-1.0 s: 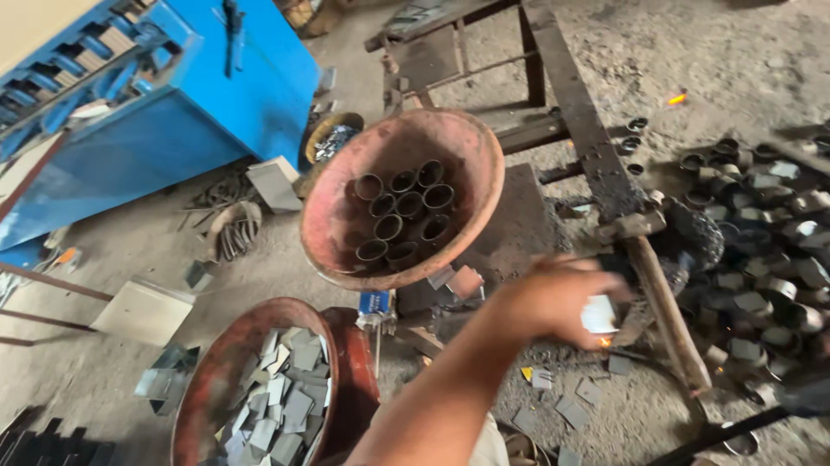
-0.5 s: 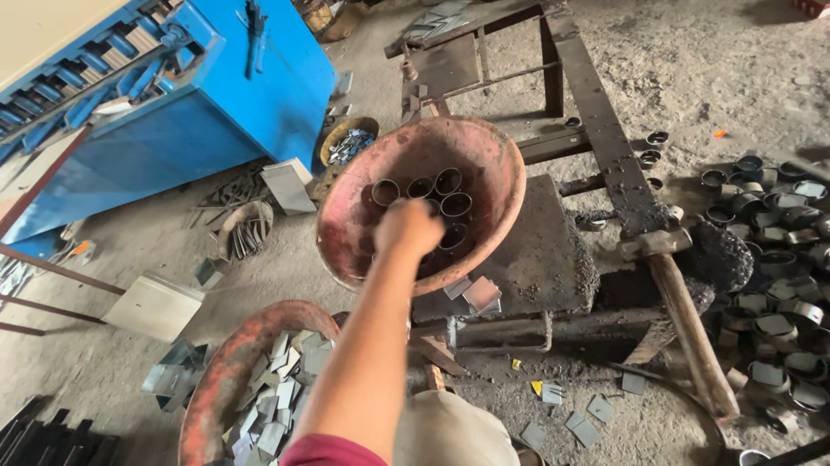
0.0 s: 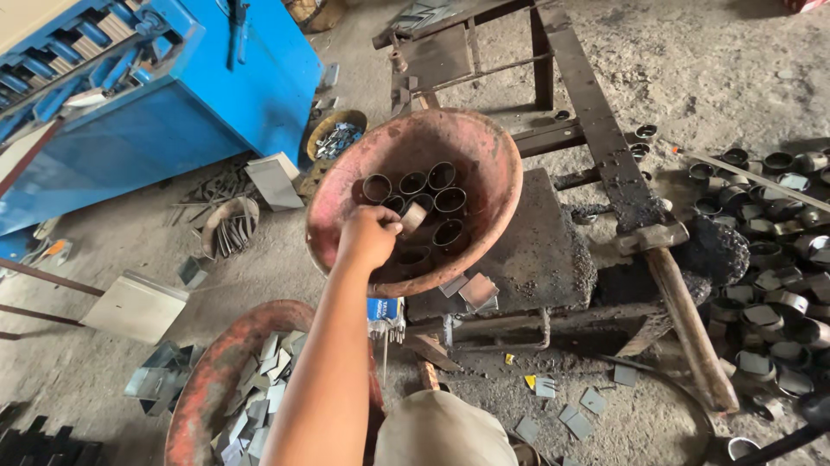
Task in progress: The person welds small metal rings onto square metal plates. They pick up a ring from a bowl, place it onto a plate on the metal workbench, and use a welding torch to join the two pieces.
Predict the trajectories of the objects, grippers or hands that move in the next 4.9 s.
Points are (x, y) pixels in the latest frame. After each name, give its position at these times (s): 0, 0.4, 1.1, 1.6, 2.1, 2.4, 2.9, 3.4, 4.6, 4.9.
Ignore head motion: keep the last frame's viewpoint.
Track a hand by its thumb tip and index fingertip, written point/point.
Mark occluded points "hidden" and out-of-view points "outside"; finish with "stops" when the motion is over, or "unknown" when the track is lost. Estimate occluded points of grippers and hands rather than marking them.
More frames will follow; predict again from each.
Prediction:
welding electrode holder: (817, 412) (823, 338) (769, 327) (767, 333) (758, 333) (749, 349) (738, 355) (726, 363) (733, 362) (694, 375)
metal ring: (414, 216) (508, 261) (539, 270) stops
square metal plate: hidden hidden (458, 286) (450, 289) (496, 268) (527, 263) (527, 260) (528, 259) (537, 262) (539, 266)
square metal plate: hidden hidden hidden hidden hidden hidden hidden (510, 284) (511, 288) (470, 292)
left hand: (399, 229)/(396, 222) (480, 274)/(480, 269) (462, 302)/(452, 271) (464, 297)/(452, 264) (497, 293)/(480, 264) (526, 286)/(507, 259) (528, 285)/(504, 254) (528, 283)/(518, 270) (522, 289)/(516, 259) (484, 285)/(492, 263)
right hand: (782, 330)/(806, 331) (757, 331)/(794, 319) (714, 353)/(750, 317) (712, 354)/(744, 322) (703, 362)/(741, 320) (686, 369)/(733, 337) (686, 383)/(737, 370) (675, 383)/(721, 368) (676, 374)/(719, 347) (644, 394)/(679, 361)

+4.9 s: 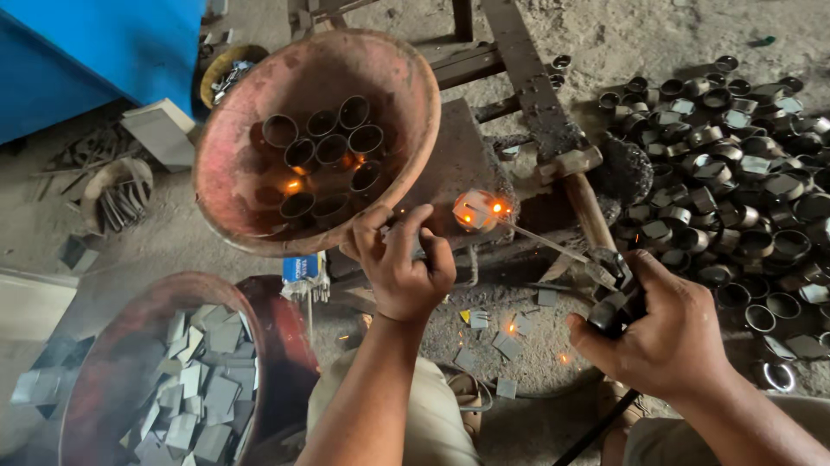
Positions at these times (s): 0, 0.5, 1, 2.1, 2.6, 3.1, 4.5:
welding electrode holder: (617, 295) (598, 299) (592, 300) (736, 298) (737, 297) (737, 296) (748, 248)
metal ring: (476, 214) (476, 214) hidden (520, 248) hidden hidden hidden
square metal plate: (475, 208) (475, 208) hidden (521, 243) hidden hidden hidden
metal ring: (331, 149) (331, 149) (331, 149) (331, 149) (345, 148) (355, 147) (481, 216)
square metal plate: (412, 243) (396, 242) (393, 243) hidden (420, 248) (420, 248) (409, 237)
left hand: (423, 234)/(428, 209) (409, 230)/(409, 209) (403, 225)/(403, 221) (524, 268)/(530, 213) (369, 167)/(370, 159) (354, 173)/(349, 155) (410, 258)/(394, 228)
right hand: (575, 318)/(604, 284) (557, 321)/(589, 270) (557, 327)/(596, 265) (722, 243)/(736, 233) unknown

